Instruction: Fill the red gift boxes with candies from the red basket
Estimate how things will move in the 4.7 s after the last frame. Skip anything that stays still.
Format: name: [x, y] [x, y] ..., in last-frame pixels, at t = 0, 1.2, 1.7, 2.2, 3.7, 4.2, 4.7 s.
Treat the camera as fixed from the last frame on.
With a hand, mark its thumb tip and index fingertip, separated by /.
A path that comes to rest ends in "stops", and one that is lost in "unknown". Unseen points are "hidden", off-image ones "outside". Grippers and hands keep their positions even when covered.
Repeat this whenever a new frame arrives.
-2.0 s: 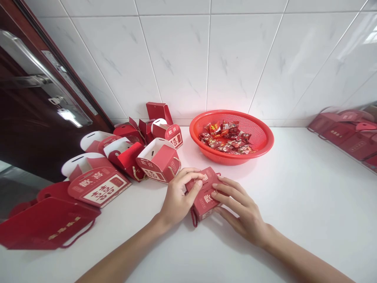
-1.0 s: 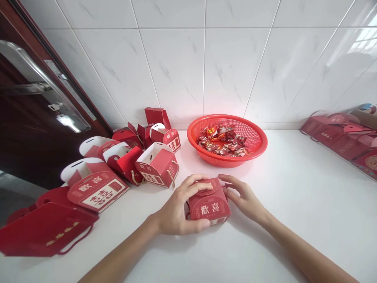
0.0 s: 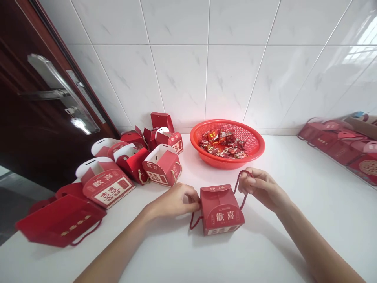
red gift box with red cord handles: [221, 210] [209, 207] [217, 210] [216, 209] [310, 158] stops
left hand: [200, 207]/[198, 210] [211, 191]/[206, 191] [218, 205]/[229, 193] [210, 195]/[216, 183] [200, 186]/[202, 189] [152, 157]/[156, 156] [163, 165]/[160, 161]
right hand: [246, 179]/[244, 183] [201, 189]/[209, 192] [226, 193]/[232, 203] [222, 185]/[223, 191] [278, 175]/[275, 172] [274, 173]/[275, 170] [279, 168]/[282, 164]

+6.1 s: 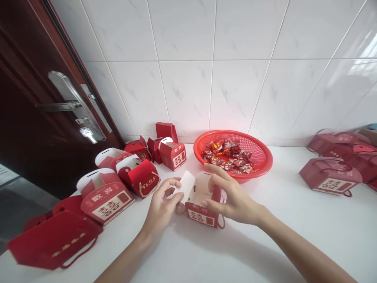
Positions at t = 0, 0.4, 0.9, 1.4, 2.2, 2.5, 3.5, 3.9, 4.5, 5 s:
red gift box with tan cord handles: [204, 203] [210, 199] [215, 201] [215, 203] [215, 203] [215, 203] [216, 200] [216, 202] [217, 204] [215, 208]
left hand: [184, 191]/[178, 191] [189, 196]/[188, 193] [189, 195]/[191, 180] [178, 184]/[182, 178] [191, 189]/[193, 185] [193, 191]/[194, 186] [216, 217]/[204, 184] [216, 215]/[205, 186] [216, 218]/[207, 188] [214, 218]/[208, 190]
right hand: [203, 203]/[213, 198] [233, 195]/[231, 189] [237, 167]/[238, 170] [240, 178]/[229, 163] [228, 156]/[228, 153] [227, 161]/[227, 159] [225, 166]/[223, 162] [223, 171]/[221, 161] [222, 164]/[221, 160] [220, 155]/[221, 153]

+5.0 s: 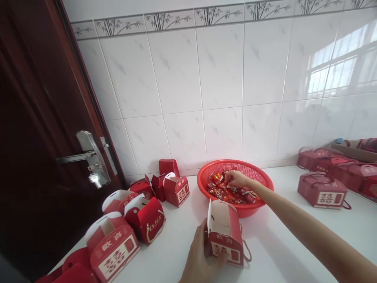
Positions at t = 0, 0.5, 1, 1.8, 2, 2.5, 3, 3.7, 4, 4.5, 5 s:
green wrapped candy: hidden [215, 190] [193, 231] [200, 228] [198, 232] [199, 228] stops
dark red snack packet: hidden hidden [200, 214] [208, 209] [206, 210] [203, 214] stops
left hand: [227, 252]/[217, 223] [206, 237]/[205, 217] [202, 230]/[204, 239] [203, 233]/[208, 245] [205, 236]/[208, 250] [205, 231]/[207, 247] stops
right hand: [222, 183]/[223, 181] [212, 181]/[213, 178] [190, 220]/[187, 220] [197, 204]/[195, 208] [192, 212]/[189, 218] [229, 191]/[223, 184] [225, 202]/[215, 194] [226, 180]/[229, 181] [229, 180]/[232, 183] [234, 182]/[238, 181] [233, 179]/[234, 178]

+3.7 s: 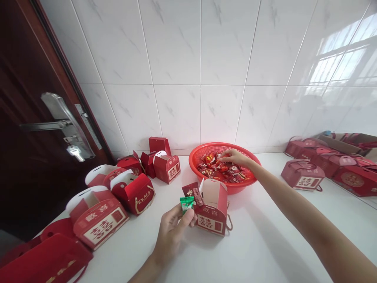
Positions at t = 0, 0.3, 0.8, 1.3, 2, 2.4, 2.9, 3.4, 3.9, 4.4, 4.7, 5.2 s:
right hand: [217, 161]/[220, 163] [220, 162]/[223, 164] [224, 164]/[228, 163] [223, 162]/[224, 160] [222, 163]/[226, 165] [221, 172]/[223, 172] [218, 165]/[218, 163] [213, 170]/[214, 168] [214, 154]/[216, 157] [218, 162]/[219, 161] [221, 171]/[221, 169] [217, 170]/[217, 169]

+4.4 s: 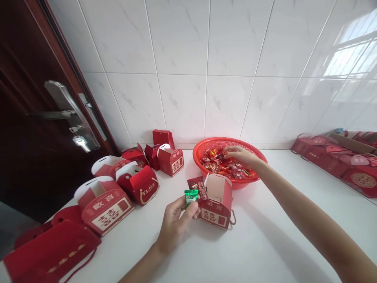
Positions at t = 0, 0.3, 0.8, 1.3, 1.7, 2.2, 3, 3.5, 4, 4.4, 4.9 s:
right hand: [223, 157]/[224, 155] [225, 166]/[225, 164] [222, 164]/[221, 164] [223, 164]/[222, 164] [224, 163]/[225, 164] [225, 153]/[228, 155] [220, 148]/[221, 148] [221, 160]/[222, 159] [226, 156]/[228, 156] [222, 163]/[224, 160] [212, 173]/[210, 165]

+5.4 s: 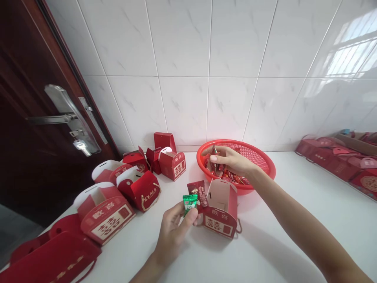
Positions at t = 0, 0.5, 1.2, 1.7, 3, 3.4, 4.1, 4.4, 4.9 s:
red gift box with tan cord handles: [221, 210] [221, 210] [223, 211] [224, 217] [222, 232] [221, 231] [219, 237] [218, 230] [222, 228]
green wrapped candy: [190, 203] [193, 205] [212, 229] [212, 234] [199, 224] [197, 225] [200, 225] [209, 200] [215, 217]
dark red snack packet: [197, 193] [198, 190] [219, 183] [215, 224] stops
small red wrapped candies: [214, 161] [211, 185] [229, 173] [227, 182] [230, 205] [217, 200] hidden hidden hidden
left hand: [196, 207]/[197, 219] [201, 211]/[198, 223] [215, 234]/[220, 218] [217, 239]/[222, 228] [201, 225]/[207, 224] [200, 226]/[206, 223] [204, 225]/[209, 224] [207, 225]/[211, 223] [213, 244]/[223, 249]
right hand: [207, 158]/[206, 158] [202, 210]/[204, 193] [222, 185]/[228, 183] [222, 197]/[226, 191] [221, 226]/[216, 208] [219, 206]/[212, 209] [207, 229]/[204, 226] [217, 198]/[220, 203] [220, 210]/[215, 222]

